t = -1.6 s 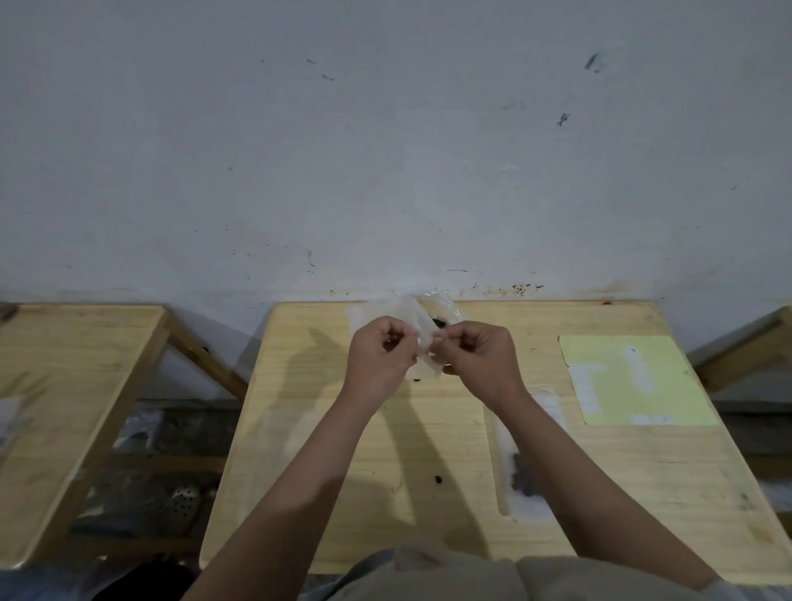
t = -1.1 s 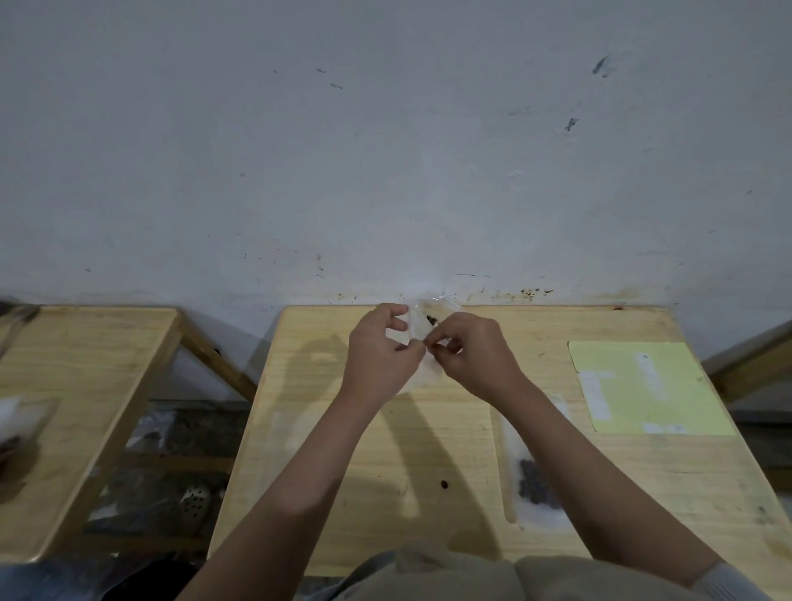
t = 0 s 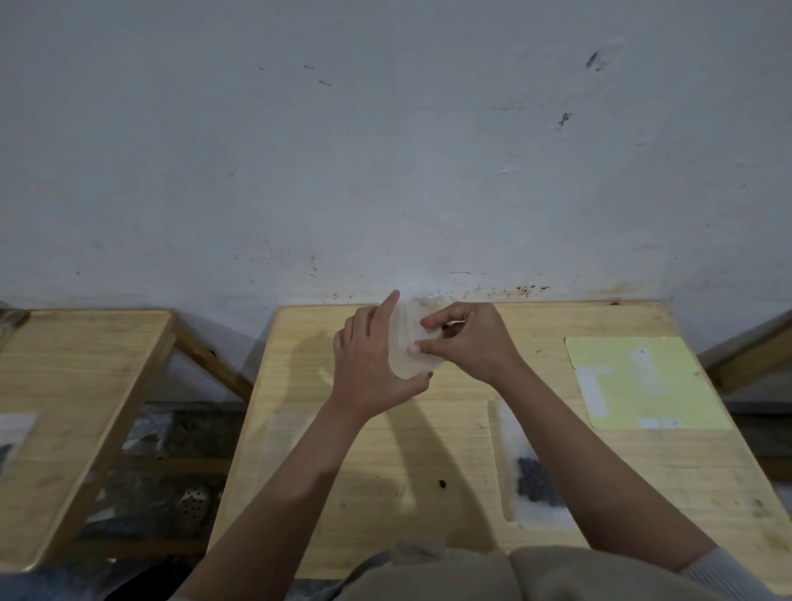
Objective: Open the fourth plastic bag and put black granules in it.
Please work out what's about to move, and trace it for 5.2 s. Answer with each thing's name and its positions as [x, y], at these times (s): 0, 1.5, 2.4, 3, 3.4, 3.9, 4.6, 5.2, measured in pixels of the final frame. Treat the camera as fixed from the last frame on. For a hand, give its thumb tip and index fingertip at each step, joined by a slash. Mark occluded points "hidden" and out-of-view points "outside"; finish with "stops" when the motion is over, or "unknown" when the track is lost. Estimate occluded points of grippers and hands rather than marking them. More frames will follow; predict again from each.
translucent zip pouch: [410, 341] [408, 369] [411, 358] [415, 363] [420, 363] [418, 363] [410, 358] [407, 348]
metal spoon: hidden [443, 336] [451, 304] [461, 306] [466, 324] [448, 325] [456, 322] [456, 309]
left hand: [430, 372]/[392, 293] [436, 393]/[393, 336] [436, 374]/[410, 320] [441, 375]/[414, 326] [445, 375]/[419, 327] [443, 372]/[417, 330] [436, 370]/[406, 321] [433, 362]/[396, 313]
right hand: [409, 350]/[422, 327] [445, 333]/[447, 348] [459, 309]/[454, 303] [472, 285]/[466, 296] [479, 314]/[468, 322] [452, 322]/[453, 325] [487, 322]/[481, 324] [474, 302]/[468, 301]

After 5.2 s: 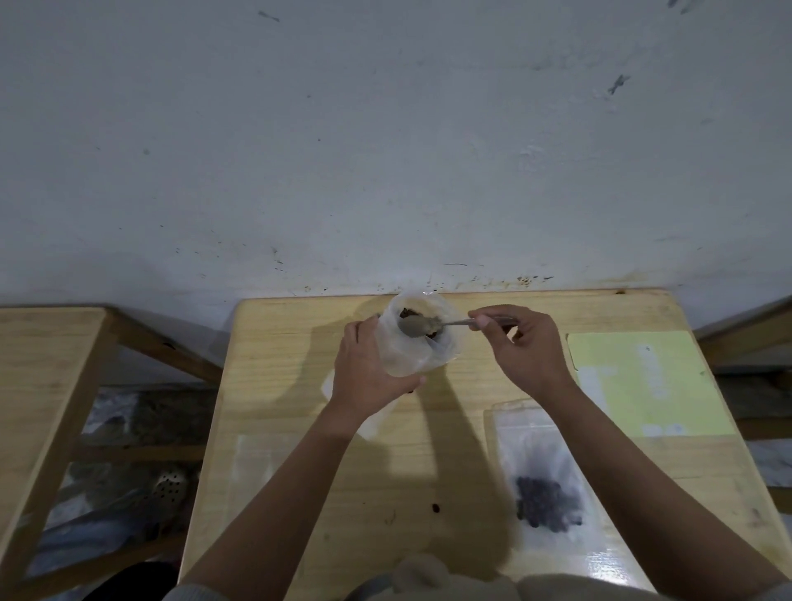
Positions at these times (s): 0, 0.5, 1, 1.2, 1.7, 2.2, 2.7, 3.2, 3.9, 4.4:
metal spoon: [455, 323] [451, 313] [448, 319] [442, 318] [449, 322] [477, 310] [476, 310] [445, 317] [441, 322] [472, 317]
left hand: [426, 379]/[381, 318] [429, 391]/[389, 328] [426, 386]/[397, 331] [429, 388]/[398, 330] [429, 387]/[398, 327] [423, 388]/[387, 323] [423, 385]/[380, 323] [423, 393]/[395, 334] [426, 388]/[392, 327] [419, 384]/[383, 323]
right hand: [477, 316]/[470, 314] [468, 316]/[460, 317] [462, 320]/[455, 322] [455, 321]/[448, 322] [468, 325]/[459, 323] [510, 311]/[500, 310] [500, 307]/[490, 308] [460, 313]/[449, 318] [459, 328]/[453, 326] [504, 322]/[496, 320]

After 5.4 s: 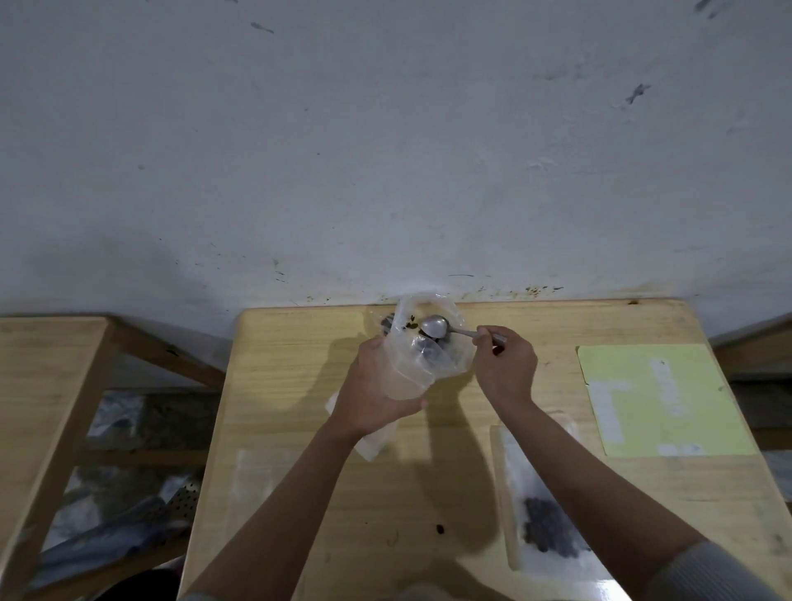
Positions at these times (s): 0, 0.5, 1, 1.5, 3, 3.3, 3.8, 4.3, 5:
translucent zip pouch: [400, 382] [404, 378] [405, 376] [403, 375] [381, 462] [407, 477] [463, 479] [488, 476] [501, 490]
metal spoon: [463, 332] [448, 337] [443, 338] [471, 335] [452, 354] stops
left hand: [427, 402]/[387, 340] [427, 399]/[394, 340] [433, 395]/[394, 336] [428, 394]/[387, 332] [426, 479]/[363, 384] [393, 417]/[384, 402] [427, 410]/[426, 413] [453, 406]/[454, 425] [501, 426]/[464, 421]
right hand: [486, 330]/[478, 331] [459, 337]/[451, 336] [456, 341]/[449, 337] [497, 344]/[490, 339] [422, 451]/[419, 454] [451, 431]/[453, 435] [507, 418]/[513, 429] [509, 417]/[513, 426] [507, 434]/[507, 431]

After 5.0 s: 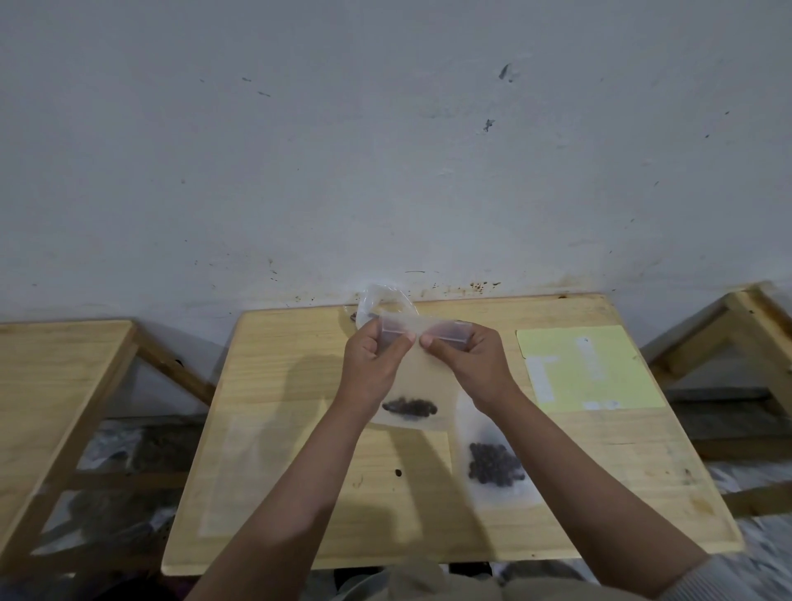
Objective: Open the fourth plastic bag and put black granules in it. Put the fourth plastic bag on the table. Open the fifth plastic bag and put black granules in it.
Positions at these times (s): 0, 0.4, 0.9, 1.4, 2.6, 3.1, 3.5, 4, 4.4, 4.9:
translucent zip pouch: [416, 372] [430, 380] [489, 443] [494, 444] [486, 443] stops
translucent zip pouch: [241, 471] [241, 471] [241, 471] [241, 471] [273, 475] [291, 440] [337, 391] [379, 363] [389, 362] [375, 362]
left hand: [416, 329]/[399, 343] [417, 338]/[404, 358] [461, 403]/[459, 414] [473, 452]/[464, 427] [232, 456]/[228, 440] [254, 409]/[253, 396] [305, 357]/[307, 339] [381, 350]/[360, 316] [376, 329]/[361, 319] [368, 329]/[360, 315]
right hand: [423, 340]/[422, 336] [443, 341]/[440, 342] [512, 391]/[506, 398] [502, 431]/[507, 411] [277, 438]/[284, 425] [310, 397]/[316, 387] [356, 357]/[355, 350] [384, 344]/[388, 345] [378, 343]/[383, 339] [389, 331]/[378, 328]

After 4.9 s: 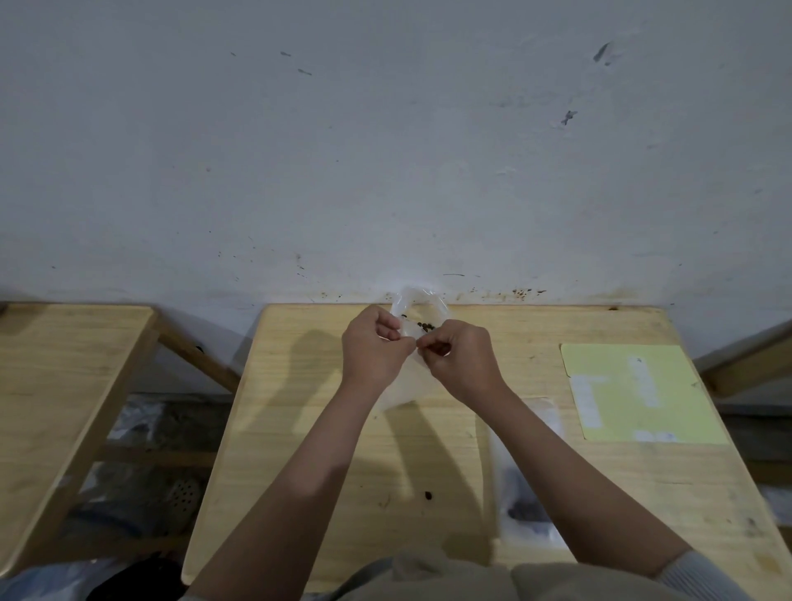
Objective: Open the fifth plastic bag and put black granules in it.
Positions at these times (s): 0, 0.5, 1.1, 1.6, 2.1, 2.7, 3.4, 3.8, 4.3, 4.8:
translucent zip pouch: [407, 374] [410, 375] [411, 345] [403, 352] [402, 338] [403, 359] [414, 359] [417, 372] [425, 376] [427, 381]
metal spoon: hidden hidden hidden hidden hidden [446, 337] [450, 294] [454, 309] [466, 307] [466, 331]
left hand: [406, 345]/[399, 330] [395, 363]/[400, 337] [435, 400]/[394, 300] [412, 389]/[388, 322] [426, 363]/[390, 311] [424, 385]/[412, 333] [438, 389]/[420, 332] [444, 402]/[420, 344] [448, 408]/[428, 351] [448, 413]/[430, 361]
right hand: [428, 349]/[417, 345] [437, 347]/[418, 343] [419, 349]/[430, 320] [412, 362]/[426, 332] [406, 352]/[416, 321] [448, 346]/[450, 354] [467, 297]/[463, 293] [465, 310]/[462, 293] [481, 299]/[475, 296] [487, 324]/[482, 327]

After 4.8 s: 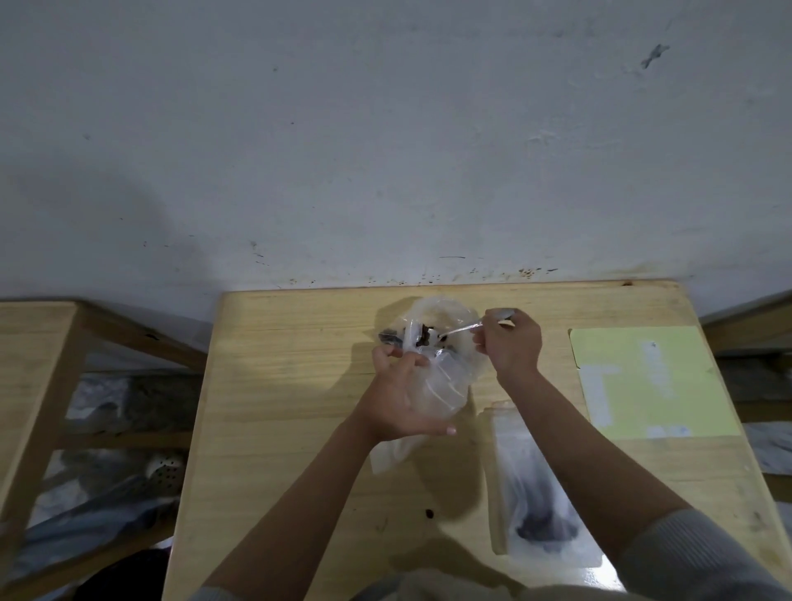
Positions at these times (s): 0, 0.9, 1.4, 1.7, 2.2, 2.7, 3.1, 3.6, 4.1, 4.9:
translucent zip pouch: [427, 399] [421, 393] [422, 384] [413, 398] [420, 382] [408, 373] [409, 369] [403, 365] [410, 368] [446, 409]
metal spoon: [468, 327] [512, 330] [498, 341] [499, 329] [461, 319] [462, 323] [470, 322] [493, 317] [488, 331] [477, 299]
left hand: [452, 431]/[427, 363] [454, 424]/[413, 346] [455, 413]/[406, 343] [439, 427]/[406, 349] [445, 411]/[421, 345] [436, 394]/[412, 333] [437, 394]/[407, 327] [432, 399]/[395, 331] [447, 394]/[394, 316] [475, 443]/[450, 367]
right hand: [492, 316]/[485, 318] [549, 327]/[549, 322] [527, 334]/[526, 330] [526, 321]/[521, 311] [474, 319]/[474, 312] [472, 322]/[476, 316] [485, 321]/[486, 315] [519, 323]/[521, 315] [518, 325]/[515, 320] [502, 292]/[498, 289]

